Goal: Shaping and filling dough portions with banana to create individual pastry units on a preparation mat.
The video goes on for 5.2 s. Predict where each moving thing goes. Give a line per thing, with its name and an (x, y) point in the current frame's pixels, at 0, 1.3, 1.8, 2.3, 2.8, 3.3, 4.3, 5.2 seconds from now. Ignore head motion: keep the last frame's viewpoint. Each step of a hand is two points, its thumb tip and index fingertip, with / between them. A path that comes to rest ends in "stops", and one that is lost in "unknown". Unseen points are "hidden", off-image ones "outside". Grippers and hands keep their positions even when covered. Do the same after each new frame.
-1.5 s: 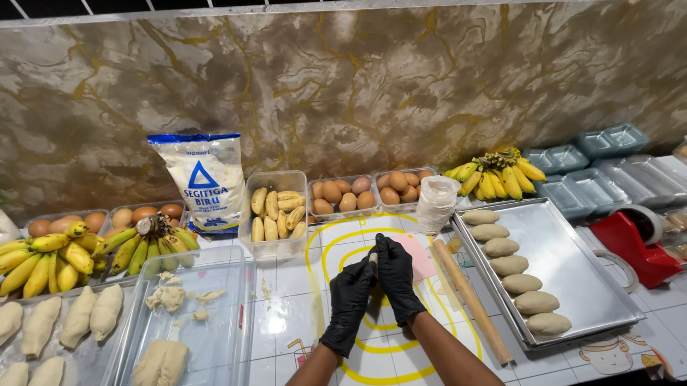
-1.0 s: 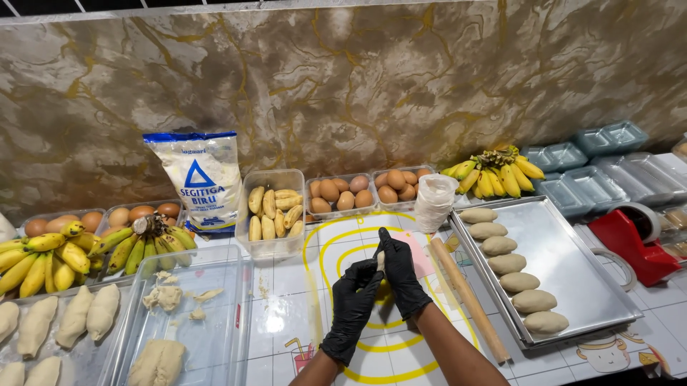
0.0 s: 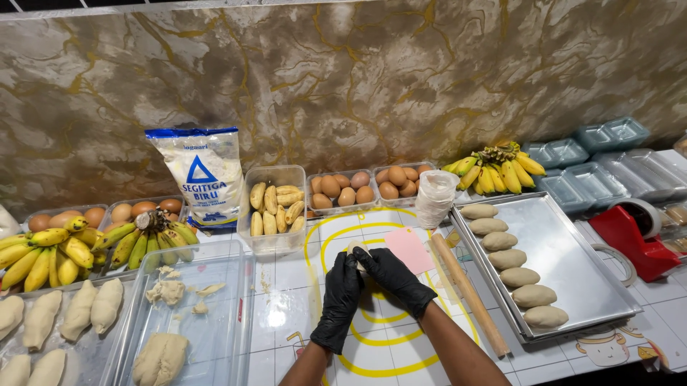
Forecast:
pale dough portion: (359, 261) (365, 266) (367, 265) (364, 267) (365, 261) (366, 274) stops
left hand: (356, 264)/(355, 258) (357, 257)/(360, 255) (355, 259)/(356, 252) (361, 263)/(363, 256) (356, 252)/(361, 255) (356, 259)/(363, 256) (363, 264)/(364, 271) (351, 253)/(360, 255)
right hand: (353, 248)/(373, 272) (366, 256)/(366, 258) (378, 266)/(372, 245) (365, 255)/(358, 246) (368, 245)/(363, 254) (355, 247)/(357, 260) (360, 251)/(363, 275) (370, 269)/(359, 250)

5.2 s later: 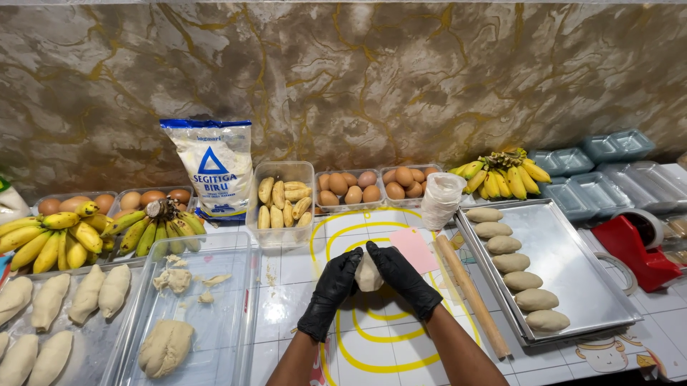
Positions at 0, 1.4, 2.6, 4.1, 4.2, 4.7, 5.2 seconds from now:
pale dough portion: (368, 273) (381, 276) (384, 274) (384, 283) (385, 280) (385, 280) (382, 297)
left hand: (356, 250)/(364, 252) (381, 268)/(372, 277) (383, 271)/(391, 258) (383, 267)/(379, 270) (380, 269)/(367, 283) (387, 273)/(385, 267) (379, 284)/(372, 284)
right hand: (373, 267)/(363, 248) (379, 231)/(393, 259) (401, 226)/(385, 243) (381, 237)/(373, 244) (389, 232)/(378, 236) (392, 234)/(380, 240) (363, 255)/(363, 257)

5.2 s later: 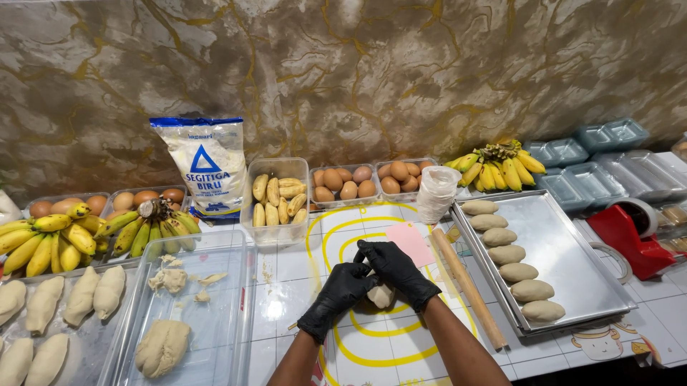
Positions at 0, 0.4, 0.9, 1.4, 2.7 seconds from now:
pale dough portion: (379, 292) (377, 270) (377, 276) (378, 278) (379, 281)
left hand: (376, 279)/(369, 279) (381, 265)/(375, 258) (382, 270)/(373, 274) (378, 274)/(372, 282) (376, 270)/(373, 267)
right hand: (358, 251)/(359, 253) (387, 222)/(376, 238) (383, 222)/(372, 239) (377, 237)/(368, 234) (380, 231)/(367, 237)

